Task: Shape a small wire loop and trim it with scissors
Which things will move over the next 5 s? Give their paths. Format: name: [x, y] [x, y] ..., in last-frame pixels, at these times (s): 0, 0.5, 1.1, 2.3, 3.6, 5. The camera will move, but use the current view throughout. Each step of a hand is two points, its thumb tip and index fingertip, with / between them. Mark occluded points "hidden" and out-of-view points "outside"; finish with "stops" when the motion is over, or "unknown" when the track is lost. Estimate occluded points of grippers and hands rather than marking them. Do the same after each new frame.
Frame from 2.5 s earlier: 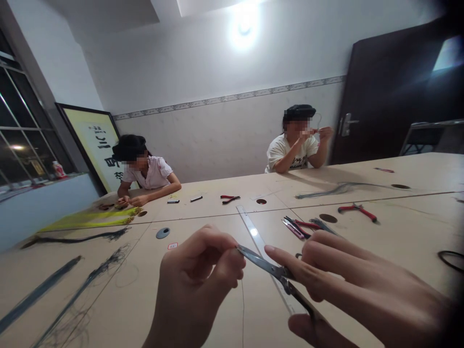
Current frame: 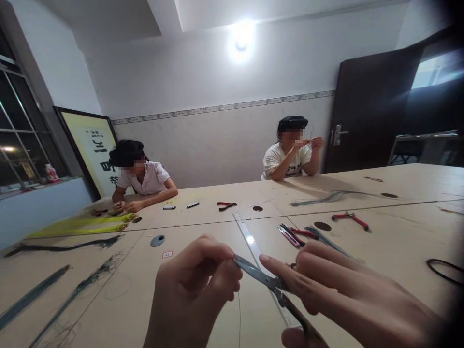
left hand: [232, 259]/[240, 271] [231, 258]/[239, 271] [231, 257]/[242, 269] [241, 247]/[240, 259] [233, 253]/[240, 265] [234, 256]/[240, 265]

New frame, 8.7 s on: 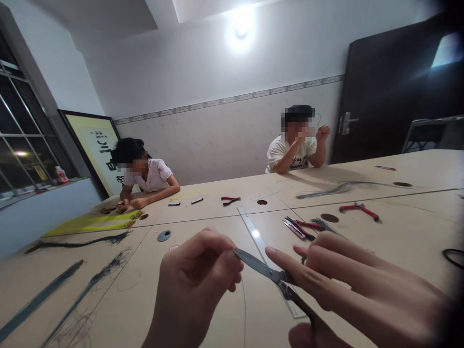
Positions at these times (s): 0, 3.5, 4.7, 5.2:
small metal scissors: [278, 277] [308, 271] [294, 282] [294, 282]
thin wire loop with trailing thread: [235, 249] [239, 247] [248, 253] [248, 251]
left hand: [235, 248]/[240, 258] [241, 248]/[239, 268] [242, 249]/[246, 276] [243, 251]/[247, 278]
right hand: [292, 299]/[265, 251] [304, 282]/[307, 276] [252, 252]/[249, 265] [260, 248]/[256, 251]

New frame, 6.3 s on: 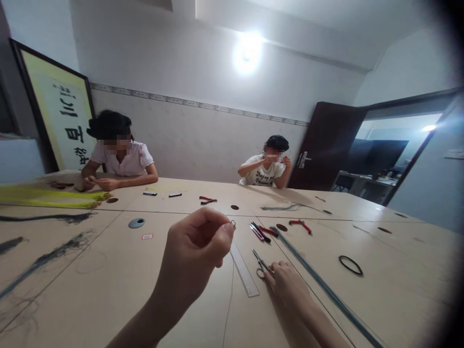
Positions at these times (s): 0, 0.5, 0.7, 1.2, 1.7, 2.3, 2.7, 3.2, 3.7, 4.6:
small metal scissors: [262, 264] [260, 262] [259, 259] [268, 271] hidden hidden hidden [288, 268] [288, 268] [291, 233]
thin wire loop with trailing thread: [233, 224] [225, 226] [223, 226] [223, 226] [259, 250] [259, 254] [254, 249] [262, 254] [245, 240] [237, 234]
left hand: [231, 229]/[229, 236] [227, 226]/[221, 238] [227, 228]/[218, 239] [225, 230]/[221, 241] [253, 249]/[246, 273] [263, 256]/[254, 274] [255, 249]/[251, 274] [259, 255]/[260, 280] [240, 237]/[238, 250] [237, 233]/[233, 249]
right hand: [265, 272]/[269, 271] [262, 270]/[266, 267] [259, 268]/[266, 269] [264, 270]/[264, 269] [272, 245]/[262, 239] [262, 247]/[254, 253] [265, 261]/[262, 261] [260, 255]/[267, 272] [269, 251]/[271, 248] [280, 252]/[271, 243]

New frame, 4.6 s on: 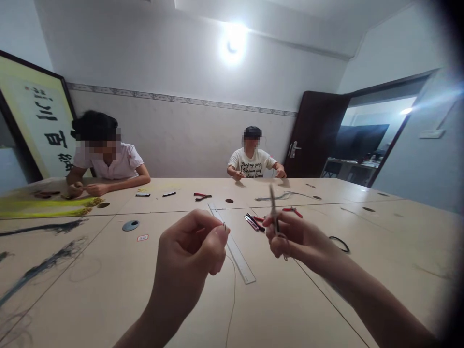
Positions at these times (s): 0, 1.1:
thin wire loop with trailing thread: [224, 226] [206, 220]
left hand: [224, 225]/[220, 241] [211, 221]/[204, 238]
right hand: [268, 240]/[262, 232] [224, 212]/[212, 194]

